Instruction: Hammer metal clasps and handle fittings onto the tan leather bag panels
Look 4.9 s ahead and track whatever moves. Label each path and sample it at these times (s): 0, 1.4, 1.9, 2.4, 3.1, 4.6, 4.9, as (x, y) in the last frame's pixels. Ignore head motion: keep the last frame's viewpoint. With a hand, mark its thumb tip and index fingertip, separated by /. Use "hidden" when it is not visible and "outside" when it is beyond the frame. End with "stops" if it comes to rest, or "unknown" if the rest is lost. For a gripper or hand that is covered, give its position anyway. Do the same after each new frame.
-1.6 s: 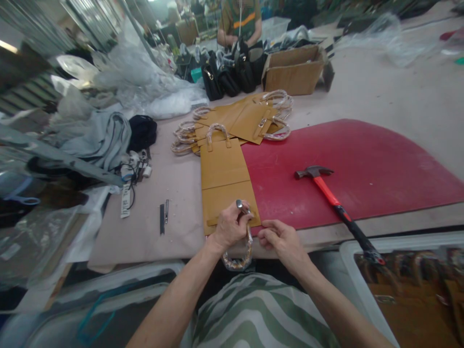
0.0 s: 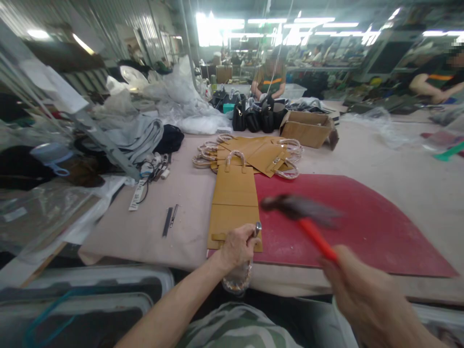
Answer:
silver two-pronged punch: (257, 231) (196, 205) (193, 219) stops
left hand: (254, 239)/(256, 239) (198, 213)/(197, 218) (219, 241)/(223, 241) (213, 242)/(217, 247) (209, 253)/(218, 244) (168, 229)/(164, 223) (175, 225)/(164, 223)

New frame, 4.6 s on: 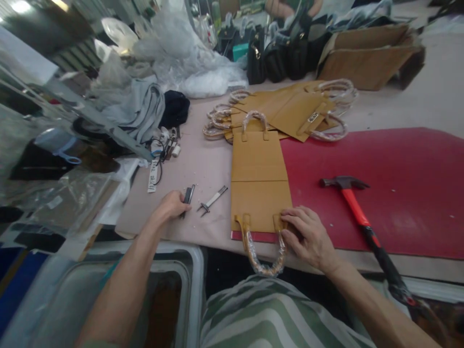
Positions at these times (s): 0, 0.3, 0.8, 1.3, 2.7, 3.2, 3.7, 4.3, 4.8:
red and black claw hammer: (363, 222) (363, 222) (363, 222) (363, 222) (363, 222) (363, 222) (363, 222) (364, 224) (367, 233)
black flat chisel punch: (186, 201) (186, 202) (200, 208) (237, 209) (247, 213) (249, 212) (251, 212) (256, 215) (258, 215)
left hand: (189, 209)/(184, 204) (195, 205)/(184, 204) (208, 206)/(203, 202) (245, 210)/(240, 203) (255, 217)/(255, 214) (257, 216)/(258, 215) (257, 217)/(259, 215) (259, 220)/(262, 218) (259, 221)/(262, 220)
right hand: (283, 229)/(280, 220) (284, 230)/(280, 221) (284, 230)/(280, 221) (283, 229)/(279, 220) (283, 230)/(281, 220) (283, 230)/(280, 220) (283, 229)/(280, 221) (351, 220)/(352, 213) unknown

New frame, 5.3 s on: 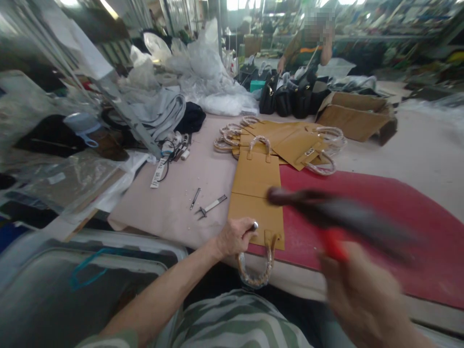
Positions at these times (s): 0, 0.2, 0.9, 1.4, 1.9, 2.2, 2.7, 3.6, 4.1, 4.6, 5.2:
red and black claw hammer: (344, 266) (330, 258) (324, 246) (327, 249) (327, 249) (327, 249) (327, 249) (327, 249) (327, 249) (328, 249) (336, 245)
black flat chisel punch: (254, 227) (253, 227) (248, 230) (247, 225) (244, 223) (245, 228) (245, 225) (255, 225) (253, 224) (255, 227) (259, 225)
right hand: (314, 257)/(321, 272) (311, 254)/(321, 269) (300, 233)/(302, 224) (273, 235)/(270, 224) (273, 236)/(270, 224) (273, 236)/(270, 224) (273, 236)/(269, 223) (273, 236)/(270, 224) (272, 236)/(272, 226) (322, 245)/(324, 241) (324, 237)/(328, 253)

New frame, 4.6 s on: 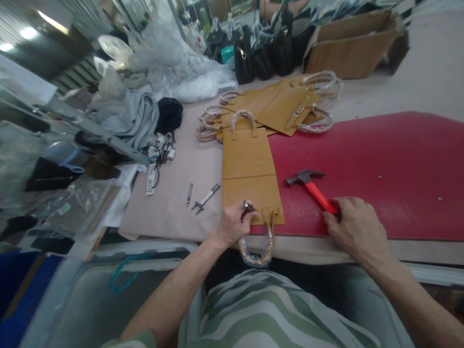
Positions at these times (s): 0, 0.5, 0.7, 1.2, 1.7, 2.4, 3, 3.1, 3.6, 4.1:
red and black claw hammer: (334, 211) (331, 207) (307, 220) (331, 220) (333, 203) (339, 207) stops
black flat chisel punch: (249, 208) (252, 204) (252, 205) (255, 205) (253, 205) (173, 190) (179, 196) (178, 198) (197, 200) (234, 201)
left hand: (253, 212)/(255, 209) (254, 211)/(256, 210) (254, 211)/(257, 210) (255, 212)/(258, 210) (255, 212)/(256, 211) (177, 195)/(176, 198) (181, 202)/(179, 203) (182, 202)/(179, 204) (200, 198)/(200, 200) (239, 204)/(235, 196)
right hand: (326, 209)/(329, 204) (312, 202)/(322, 218) (302, 220)/(317, 234) (304, 225)/(318, 234) (309, 198)/(311, 191) (259, 220)/(257, 202) (260, 220)/(257, 202) stops

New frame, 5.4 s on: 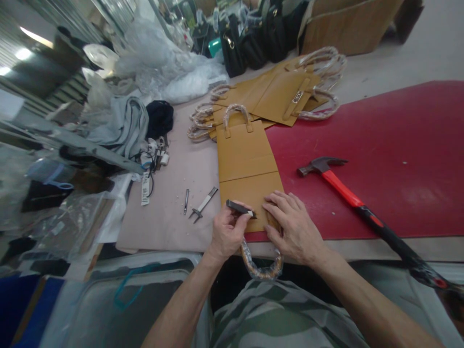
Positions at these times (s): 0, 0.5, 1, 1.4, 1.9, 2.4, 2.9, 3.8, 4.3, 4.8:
tan leather bag panel with handles: (249, 176) (247, 182) (251, 192) (250, 194) (245, 195) (247, 200) (245, 205) (242, 202) stops
black flat chisel punch: (241, 209) (244, 216) (238, 214) (243, 219) (238, 217) (239, 225) (244, 226) stops
left hand: (251, 214)/(247, 209) (255, 220)/(248, 215) (249, 219)/(239, 212) (255, 222)/(243, 214) (249, 219)/(239, 213) (249, 227)/(240, 220) (253, 228)/(245, 222) (252, 230)/(244, 222) (251, 233)/(242, 223) (252, 234)/(244, 225)
right hand: (270, 225)/(262, 208) (278, 237)/(266, 222) (315, 253)/(302, 255) (272, 263)/(269, 265) (265, 255)/(267, 272) (269, 261)/(272, 278) (269, 259)/(274, 281) (267, 258)/(277, 274) stops

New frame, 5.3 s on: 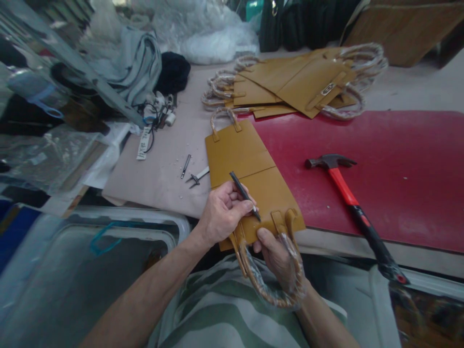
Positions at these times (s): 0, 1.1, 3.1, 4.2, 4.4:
tan leather bag panel with handles: (246, 175) (246, 158) stops
red and black claw hammer: (353, 203) (353, 203) (370, 229) (361, 201) (361, 201)
black flat chisel punch: (245, 195) (252, 179) (260, 193) (256, 193) (242, 176)
left hand: (258, 204)/(247, 196) (255, 191)/(257, 186) (256, 201)/(264, 195) (259, 195)/(260, 195) (251, 184)/(251, 183)
right hand: (260, 226)/(259, 247) (254, 210)/(251, 216) (355, 243)/(368, 258) (267, 210)/(269, 188) (260, 214)/(262, 189)

